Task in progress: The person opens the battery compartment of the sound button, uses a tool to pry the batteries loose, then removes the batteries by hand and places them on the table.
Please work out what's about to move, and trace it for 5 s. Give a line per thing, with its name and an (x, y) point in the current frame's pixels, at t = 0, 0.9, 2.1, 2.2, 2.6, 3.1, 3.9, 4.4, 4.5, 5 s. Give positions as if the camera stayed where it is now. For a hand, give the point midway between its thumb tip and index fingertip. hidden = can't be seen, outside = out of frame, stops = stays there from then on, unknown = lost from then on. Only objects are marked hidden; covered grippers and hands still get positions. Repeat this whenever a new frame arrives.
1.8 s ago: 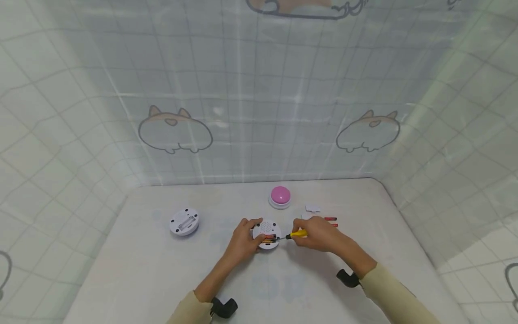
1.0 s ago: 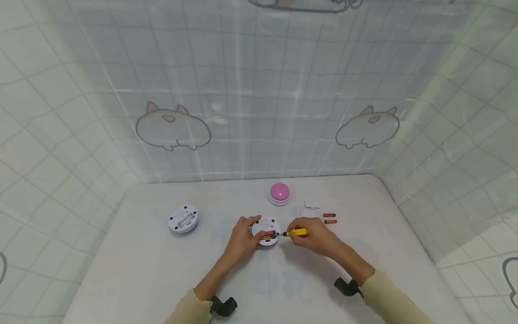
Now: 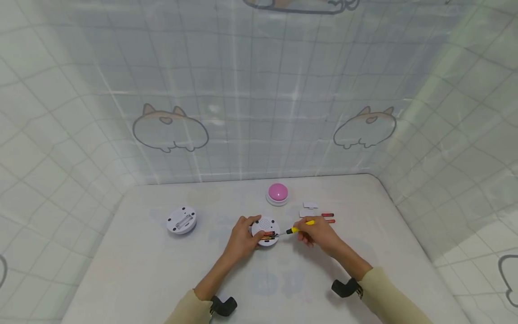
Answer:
right hand: (288, 228) (288, 231) (285, 234) (284, 234) (283, 236) (282, 235) (283, 231) (283, 233) (283, 234) (279, 235)

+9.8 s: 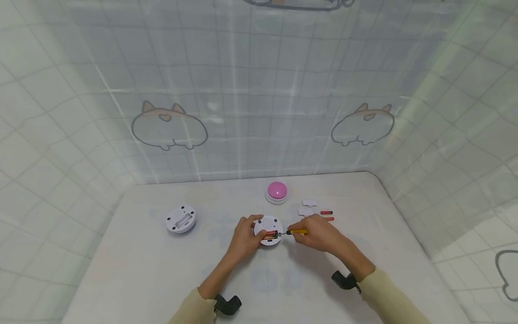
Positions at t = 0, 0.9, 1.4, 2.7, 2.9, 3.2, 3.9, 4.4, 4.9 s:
red and black battery: (270, 237) (270, 237) (270, 237) (270, 237) (270, 237) (275, 241) stops
left hand: (258, 226) (260, 229) (261, 228) (261, 227) (263, 227) (264, 229) (267, 231) stops

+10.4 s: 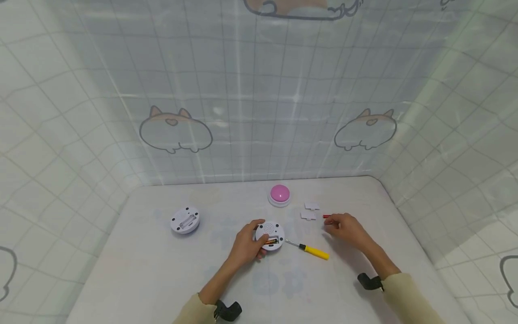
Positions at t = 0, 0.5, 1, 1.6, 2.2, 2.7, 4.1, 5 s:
white round sound button: (270, 236) (270, 236) (269, 236) (255, 224) (230, 204) (224, 202) stops
red and black battery: (272, 241) (272, 241) (273, 242) (286, 236) (327, 236) (334, 240) stops
left hand: (259, 230) (260, 231) (260, 230) (243, 219) (215, 204) (209, 202) (241, 198) (265, 201)
right hand: (319, 229) (274, 241) (268, 246) (286, 240) (327, 240) (334, 243) (303, 212) (284, 198)

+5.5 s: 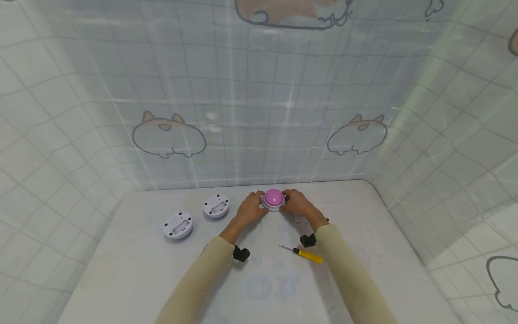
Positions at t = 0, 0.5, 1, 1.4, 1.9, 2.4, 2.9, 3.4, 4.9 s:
pink-topped sound button: (274, 200) (273, 201) (269, 208) (265, 222) (262, 236) (262, 240) (264, 236) (264, 238) (265, 241)
left hand: (259, 203) (258, 204) (254, 212) (249, 227) (246, 242) (245, 247) (247, 243) (245, 243) (243, 245)
right hand: (273, 203) (273, 205) (270, 212) (265, 226) (263, 241) (264, 247) (266, 242) (268, 241) (262, 236)

